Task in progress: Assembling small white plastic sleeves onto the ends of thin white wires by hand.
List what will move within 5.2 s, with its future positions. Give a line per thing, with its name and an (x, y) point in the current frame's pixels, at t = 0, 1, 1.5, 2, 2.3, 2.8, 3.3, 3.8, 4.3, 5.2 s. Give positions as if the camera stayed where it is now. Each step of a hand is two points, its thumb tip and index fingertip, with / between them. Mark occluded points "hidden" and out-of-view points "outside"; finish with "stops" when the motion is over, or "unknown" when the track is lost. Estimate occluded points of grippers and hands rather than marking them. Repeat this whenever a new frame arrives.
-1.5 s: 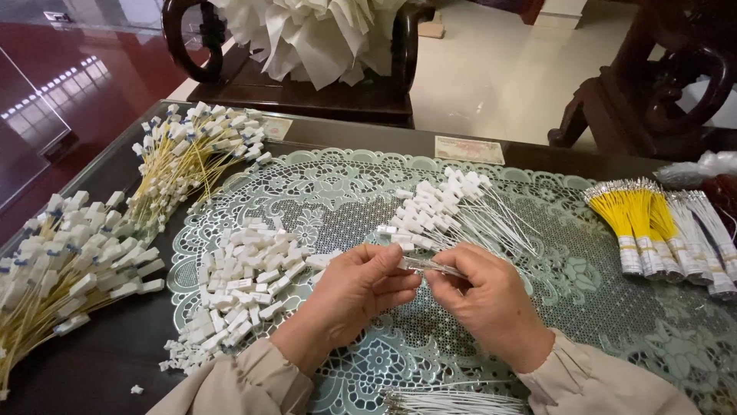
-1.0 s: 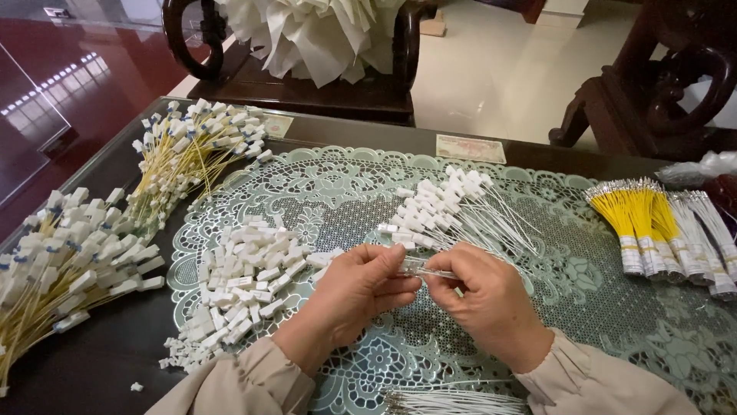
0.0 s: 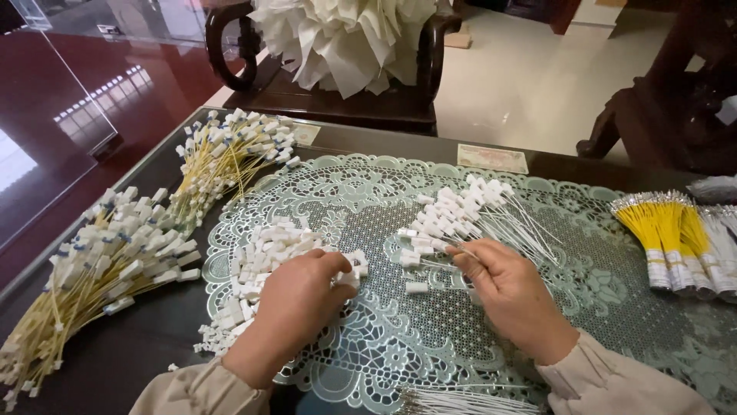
small bunch of thin white wires: (466, 252) (452, 270) (471, 265) (473, 266) (475, 263) (469, 266) (455, 277) (454, 265) (460, 268) (466, 267)
left hand: (355, 287)/(349, 277) (425, 261)/(433, 267) (410, 253)/(427, 250) (416, 268)/(430, 251) (416, 270)/(421, 258) (414, 263)/(427, 256) (420, 270)/(430, 263) (386, 254)/(394, 234) (348, 295)/(349, 291) (411, 256)/(424, 250)
right hand: (458, 260)/(445, 254) (442, 272)/(452, 300) (449, 273)/(443, 275) (452, 272)/(445, 272) (455, 270)/(452, 277) (455, 273)/(456, 282) (448, 282)/(448, 278) (449, 272)/(440, 269) (448, 272)/(452, 287) (449, 271)/(445, 283)

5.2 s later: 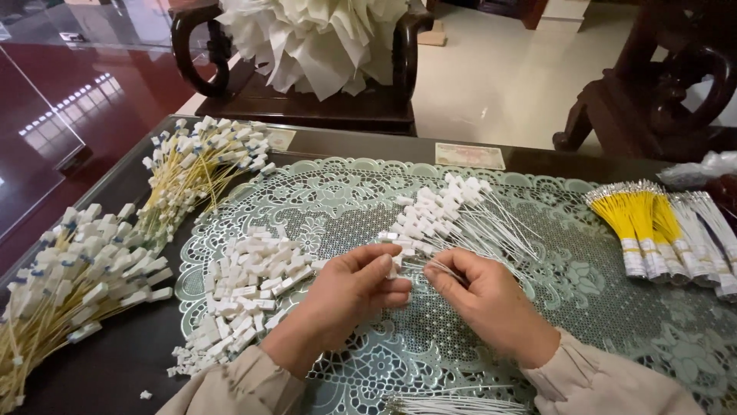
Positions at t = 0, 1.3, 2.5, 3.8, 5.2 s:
small bunch of thin white wires: (443, 269) (439, 276) (440, 275) (426, 290) (426, 272)
small white plastic sleeve: (394, 264) (397, 266) (403, 273) (399, 288) hidden
left hand: (388, 261)/(401, 254) (388, 262)/(387, 264) (397, 265)/(412, 267) (402, 274)/(405, 282) (417, 276)/(424, 277)
right hand: (427, 273)/(423, 286) (425, 284)/(423, 297) (429, 282)/(424, 284) (420, 293)/(421, 299) (424, 279)/(429, 294)

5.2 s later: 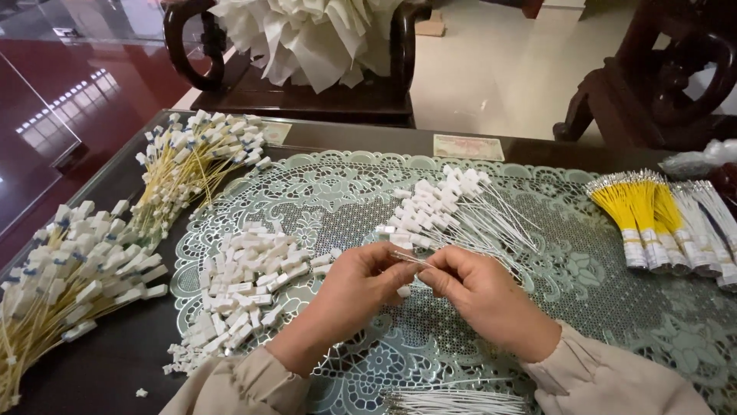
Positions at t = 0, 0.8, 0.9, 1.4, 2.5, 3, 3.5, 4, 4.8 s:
small bunch of thin white wires: (424, 264) (449, 258) (448, 259) (444, 265) (437, 271) (450, 274) (443, 278) (452, 282) (444, 276)
small white plastic sleeve: hidden (398, 257) (396, 261) (399, 267) (401, 271) (407, 275) (424, 279) (424, 284) (424, 287)
left hand: (415, 268)/(422, 270) (399, 268)/(406, 247) (404, 275)/(407, 249) (408, 280)/(409, 262) (406, 280)/(411, 267) (419, 288)/(422, 265) (444, 291)/(435, 276) (435, 300)/(434, 284) (431, 298)/(437, 293)
right hand: (421, 271)/(427, 287) (431, 263)/(425, 272) (434, 265)/(428, 272) (434, 270)/(434, 287) (425, 277)/(423, 291) (438, 289)/(430, 289) (442, 294)/(435, 301) (446, 298)/(440, 295) (442, 289)/(443, 300)

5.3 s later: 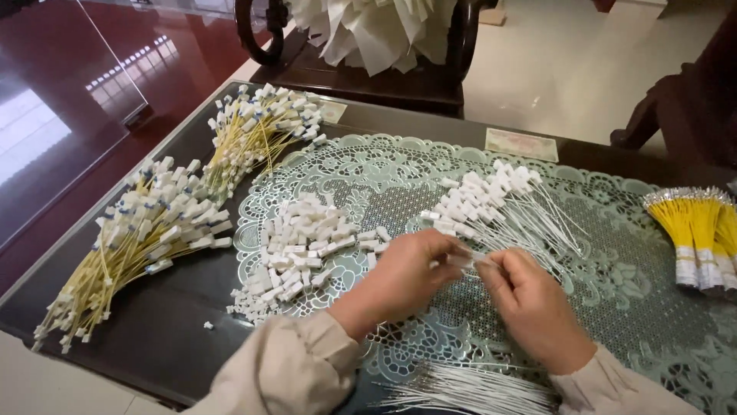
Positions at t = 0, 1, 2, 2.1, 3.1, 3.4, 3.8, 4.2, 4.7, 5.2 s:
small bunch of thin white wires: (481, 258) (499, 243) (508, 241) (514, 240) (513, 254) (510, 258) (500, 260) (486, 249) (486, 245) (483, 254)
small white plastic sleeve: (459, 261) (443, 255) (443, 255) (443, 255) hidden hidden hidden hidden hidden hidden
small white plastic sleeve: hidden hidden hidden hidden (465, 248) (469, 252) (475, 261) (462, 254) stops
left hand: (462, 271)/(469, 267) (387, 242)/(390, 248) (389, 257)/(386, 251) (398, 231)/(396, 245) (460, 250)/(474, 239) (465, 255)/(477, 244) (470, 261)/(477, 253) (410, 241)/(423, 222) (385, 266)/(385, 261) (417, 240)/(421, 230)
right hand: (481, 267)/(478, 279) (498, 245)/(482, 246) (498, 248)/(489, 251) (501, 248)/(492, 250) (498, 260)/(492, 263) (494, 262)/(490, 268) (491, 262)/(489, 273) (490, 260)/(481, 255) (489, 262)/(477, 243) (487, 261)/(473, 255)

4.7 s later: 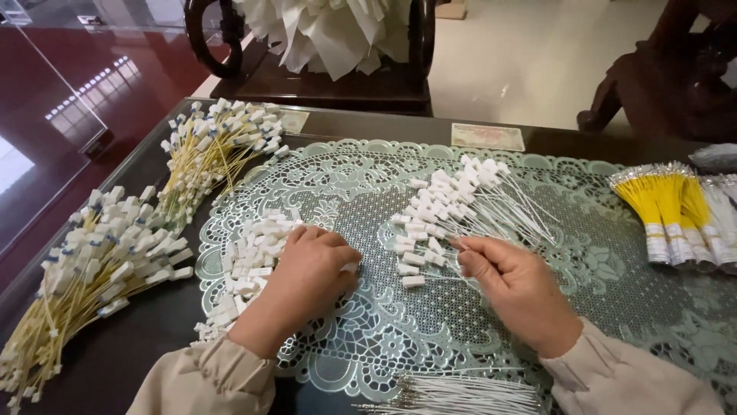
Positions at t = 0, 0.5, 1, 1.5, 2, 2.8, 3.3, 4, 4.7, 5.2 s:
small bunch of thin white wires: (458, 243) (457, 252) (472, 256) (467, 262) (471, 260) (469, 259) (470, 258) (470, 261) (464, 264) (465, 243)
small white plastic sleeve: hidden hidden (418, 246) (420, 247) (427, 248) (428, 251) (430, 253) stops
small white plastic sleeve: hidden hidden (407, 267) (401, 277) (406, 284) (401, 287) (402, 290) (402, 292) (406, 297) (396, 277)
left hand: (359, 275)/(359, 270) (386, 246)/(391, 234) (421, 230)/(421, 239) (416, 237)/(425, 236) (421, 239)/(431, 232) (423, 250)/(431, 239) (424, 253)/(432, 242) (426, 255)/(434, 243) (434, 261)/(438, 251) (414, 234)/(425, 217)
right hand: (463, 260)/(450, 242) (460, 260)/(447, 254) (462, 263)/(455, 261) (455, 269)/(451, 267) (455, 268)/(451, 268) (460, 265)/(459, 266) (463, 263)/(461, 263) (461, 266)/(458, 265) (454, 269)/(451, 273) (468, 255)/(454, 241)

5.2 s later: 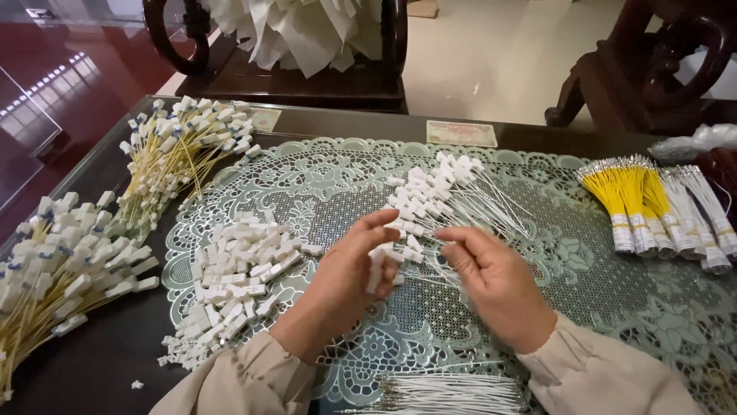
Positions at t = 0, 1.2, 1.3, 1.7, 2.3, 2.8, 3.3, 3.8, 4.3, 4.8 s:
small white plastic sleeve: (374, 277) (412, 256) (407, 250) (403, 247) (405, 248) (406, 248) (413, 253) (416, 256) (389, 270) (394, 248)
single thin white wire: hidden (438, 251) (433, 252) (429, 256) (431, 255) (432, 253) (428, 261) (426, 264) (434, 254) (442, 244)
left hand: (391, 233)/(402, 215) (410, 259)/(427, 245) (405, 251)/(417, 237) (399, 245)/(401, 236) (399, 244)/(396, 243) (400, 245)/(397, 244) (406, 257)/(405, 253) (408, 258)/(408, 256) (360, 225)/(358, 208) (364, 264)/(371, 216)
right hand: (446, 252)/(432, 238) (445, 251)/(440, 266) (441, 257)/(432, 265) (436, 265)/(430, 263) (441, 261)/(436, 264) (442, 261)/(436, 264) (436, 264)/(433, 269) (432, 265)/(429, 271) (403, 276)/(409, 264) (421, 302)/(420, 278)

